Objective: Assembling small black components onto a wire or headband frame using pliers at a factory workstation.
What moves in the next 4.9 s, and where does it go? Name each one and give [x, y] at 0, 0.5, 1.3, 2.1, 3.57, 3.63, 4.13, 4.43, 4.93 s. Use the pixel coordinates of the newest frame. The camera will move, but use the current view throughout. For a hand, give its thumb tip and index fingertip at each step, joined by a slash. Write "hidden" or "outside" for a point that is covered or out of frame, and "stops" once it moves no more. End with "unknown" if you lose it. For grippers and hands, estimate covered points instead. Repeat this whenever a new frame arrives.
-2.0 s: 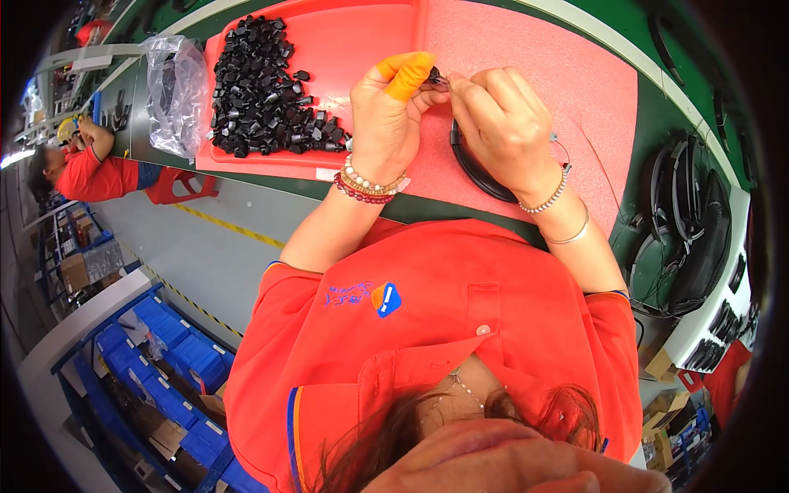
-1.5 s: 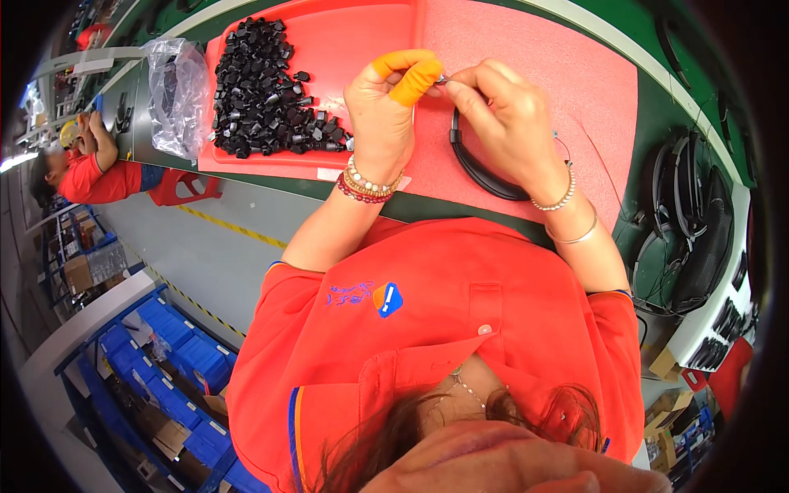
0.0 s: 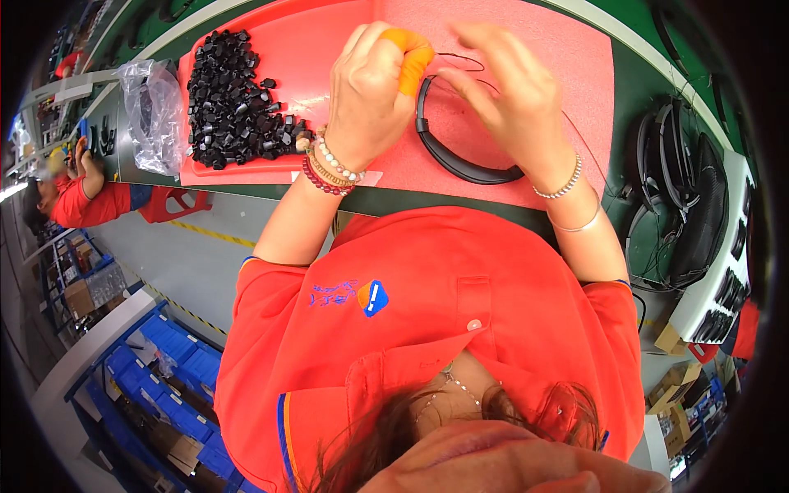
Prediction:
black headband with wires: [460, 169] [460, 169] [460, 169] [460, 169] [454, 167] [468, 161] [638, 18] hidden hidden
black headband with wires: hidden hidden hidden hidden hidden hidden hidden [706, 87] [730, 155]
small black plastic clip: [409, 72] [409, 72] [418, 52] [432, 73] [452, 56] [466, 45] hidden hidden hidden
left hand: [422, 56]/[415, 52] [405, 58]/[402, 40] [397, 52]/[413, 33] [421, 64]/[430, 62] outside/[336, 6] outside outside [628, 13]/[622, 10] [707, 104]/[716, 114]
right hand: [447, 63]/[461, 40] [460, 61]/[468, 63] [443, 68]/[447, 72] [434, 85]/[450, 73] [444, 75]/[457, 56] [450, 78]/[474, 51] [640, 33]/[646, 28] unknown

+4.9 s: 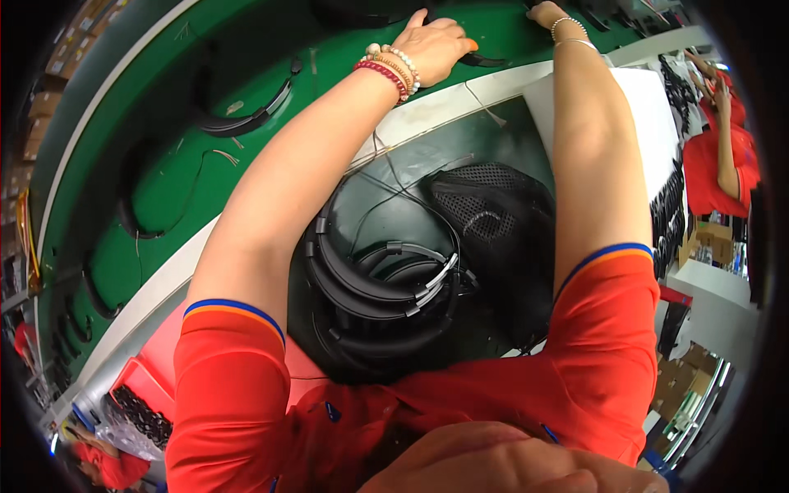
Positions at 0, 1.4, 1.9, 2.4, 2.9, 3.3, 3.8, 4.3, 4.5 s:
black headband with wires: [478, 59] [333, 416] hidden hidden hidden hidden hidden hidden hidden
black headband with wires: hidden [132, 430] [132, 430] [191, 429] [286, 459] [293, 444] stops
left hand: [398, 54]/[421, 39] [293, 411]/[294, 399] [145, 291]/[145, 252] [200, 390]/[190, 384] [293, 447]/[280, 444] [228, 438]/[223, 436] [226, 432]/[227, 428] [215, 455]/[214, 455] [215, 453]/[214, 459]
right hand: [475, 1]/outside [442, 352]/[459, 325] [424, 367]/[431, 346] [184, 381]/[192, 363] [216, 392]/[216, 386] [242, 441]/[240, 429] [251, 433]/[249, 416] [226, 456]/[229, 450] [231, 453]/[235, 446]

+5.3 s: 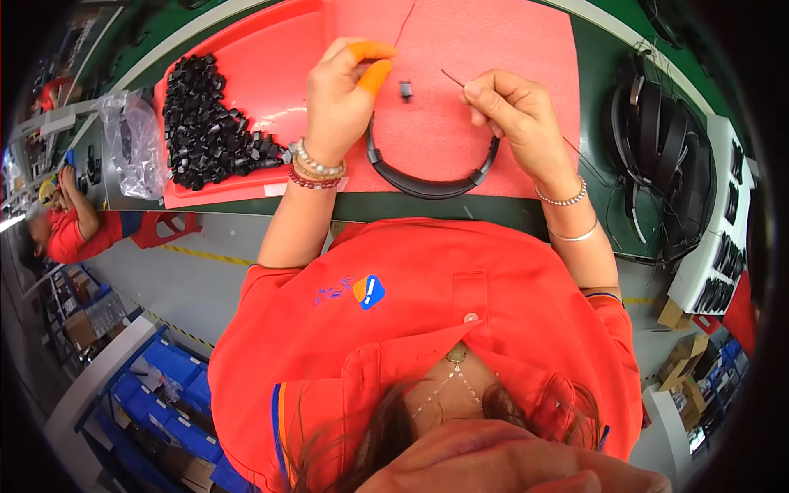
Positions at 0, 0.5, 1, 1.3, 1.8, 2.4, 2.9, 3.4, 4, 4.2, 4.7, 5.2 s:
small black plastic clip: [406, 90] [428, 85] [450, 81] [450, 73] [463, 87] [461, 85] [468, 93] [472, 91] [472, 92] [475, 95] stops
left hand: [377, 63]/[382, 51] [468, 156]/[482, 138] [444, 91]/[450, 76] [433, 71]/[440, 53] [454, 87]/[454, 54] [448, 86]/[458, 59] [458, 98]/[460, 62] [456, 97]/[467, 76] [458, 98]/[466, 73] [459, 96]/[470, 76] stops
right hand: [470, 87]/[470, 107] [511, 77]/[497, 86] [499, 101]/[494, 113] [480, 104]/[480, 113] [476, 105]/[489, 110] [486, 106]/[495, 106] [491, 107]/[493, 111] [495, 107]/[492, 114] [495, 105]/[493, 112] [496, 108]/[490, 117] [499, 108]/[504, 106] [493, 109]/[499, 105]

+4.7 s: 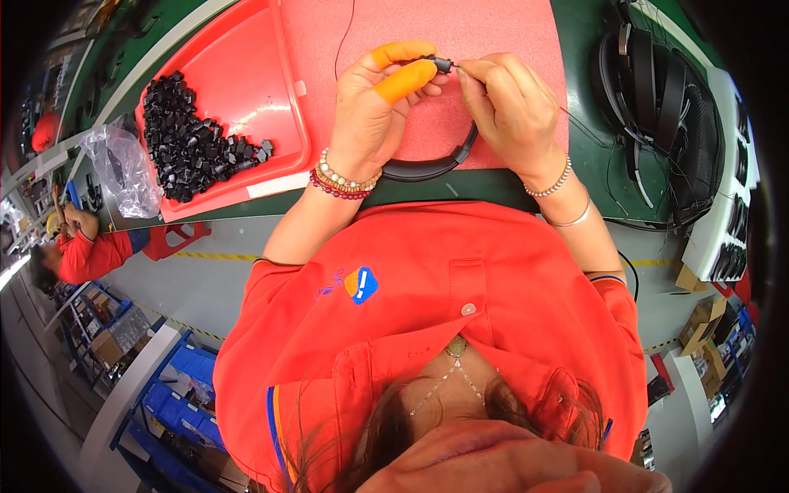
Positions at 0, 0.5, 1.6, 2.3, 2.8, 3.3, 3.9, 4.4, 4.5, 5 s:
small black plastic clip: [440, 65] [441, 66] hidden hidden [402, 24] [418, 40] [443, 61] [466, 55] [470, 53] [493, 48]
left hand: [418, 67]/[427, 48] [419, 66]/[431, 47] [429, 70]/[429, 50] [423, 70]/[430, 58] [403, 34]/[407, 15] [400, 42]/[410, 22] [428, 60]/[434, 49] [413, 111]/[401, 58] [399, 159]/[400, 102] [350, 65]/[340, 41]
right hand: [464, 75]/[468, 73] [458, 77]/[463, 72] [459, 76]/[465, 69] [462, 83]/[464, 86] [467, 68]/[474, 69] [446, 64]/[456, 66] [436, 80]/[451, 58] [491, 26]/[506, 11] [445, 2]/outside [369, 11]/[385, 7]

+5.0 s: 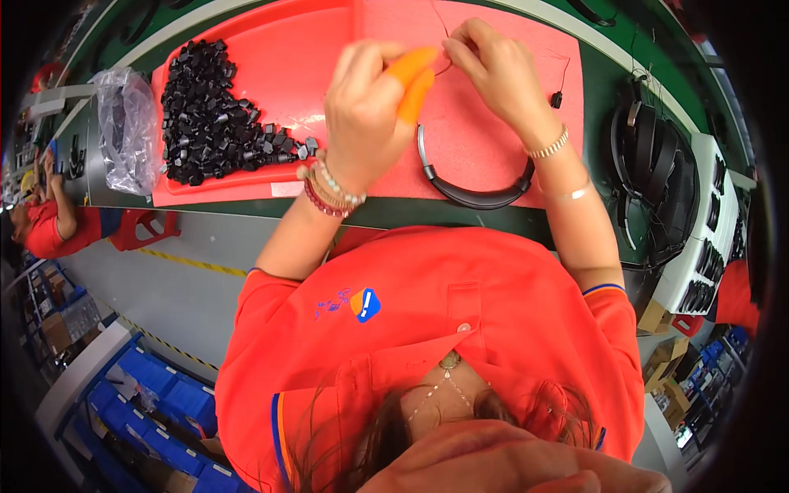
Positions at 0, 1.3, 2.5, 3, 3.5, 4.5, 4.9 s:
black headband with wires: [476, 200] [476, 200] [476, 200] [476, 192] [480, 190] [529, 91] hidden
black headband with wires: hidden hidden hidden hidden hidden outside [467, 18]
small black plastic clip: [556, 100] [556, 100] [556, 100] [556, 100] [556, 100] [611, 44] hidden
small black plastic clip: hidden hidden [419, 90] [431, 100] [449, 109] [523, 40] hidden
left hand: [430, 88]/[434, 63] [342, 77]/[335, 60] [407, 82]/[412, 70] [425, 89]/[429, 83] [440, 94]/[444, 90] outside [501, 62]/[515, 49]
right hand: [446, 44]/[456, 45] [441, 97]/[439, 95] [445, 104]/[451, 106] [456, 114]/[462, 114] [443, 117]/[452, 92] [538, 108]/[538, 96] [547, 5]/[537, 10]

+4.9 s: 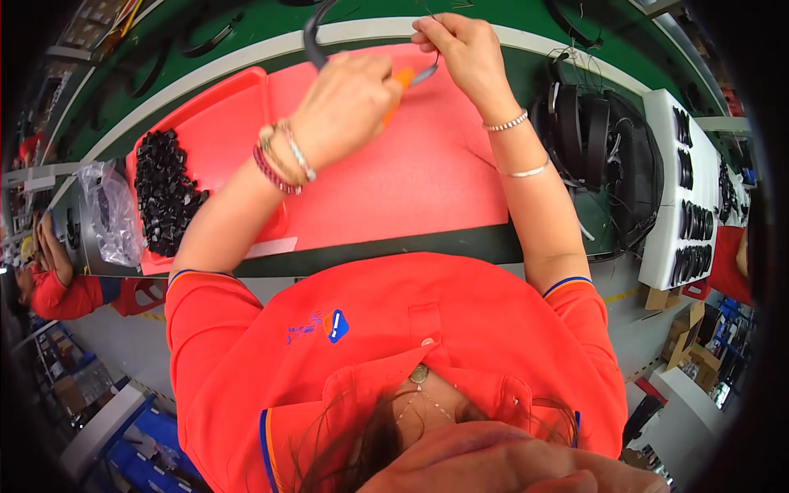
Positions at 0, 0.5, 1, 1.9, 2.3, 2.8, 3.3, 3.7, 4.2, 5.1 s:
black headband with wires: [339, 71] [386, 241] [382, 241] [367, 242] [367, 239] [367, 239] [367, 239] [362, 231] stops
small black plastic clip: hidden hidden hidden [239, 212] [323, 153] [344, 164] [361, 170] [397, 151] [417, 150] [453, 148]
left hand: [388, 99]/[400, 81] [389, 154]/[394, 130] [383, 138]/[386, 126] [247, 206]/[241, 189] [324, 161]/[328, 140] [343, 166]/[352, 148] [351, 156]/[348, 142] [331, 123]/[328, 121] [360, 127]/[348, 125] [337, 136]/[339, 123]
right hand: [426, 22]/[423, 31] [409, 128]/[396, 134] [398, 147]/[394, 143] [373, 154]/[378, 161] [382, 160]/[385, 170] [374, 170]/[378, 163] [363, 178]/[368, 156] [387, 158]/[400, 146] [429, 117]/[441, 105] [353, 140]/[358, 134]

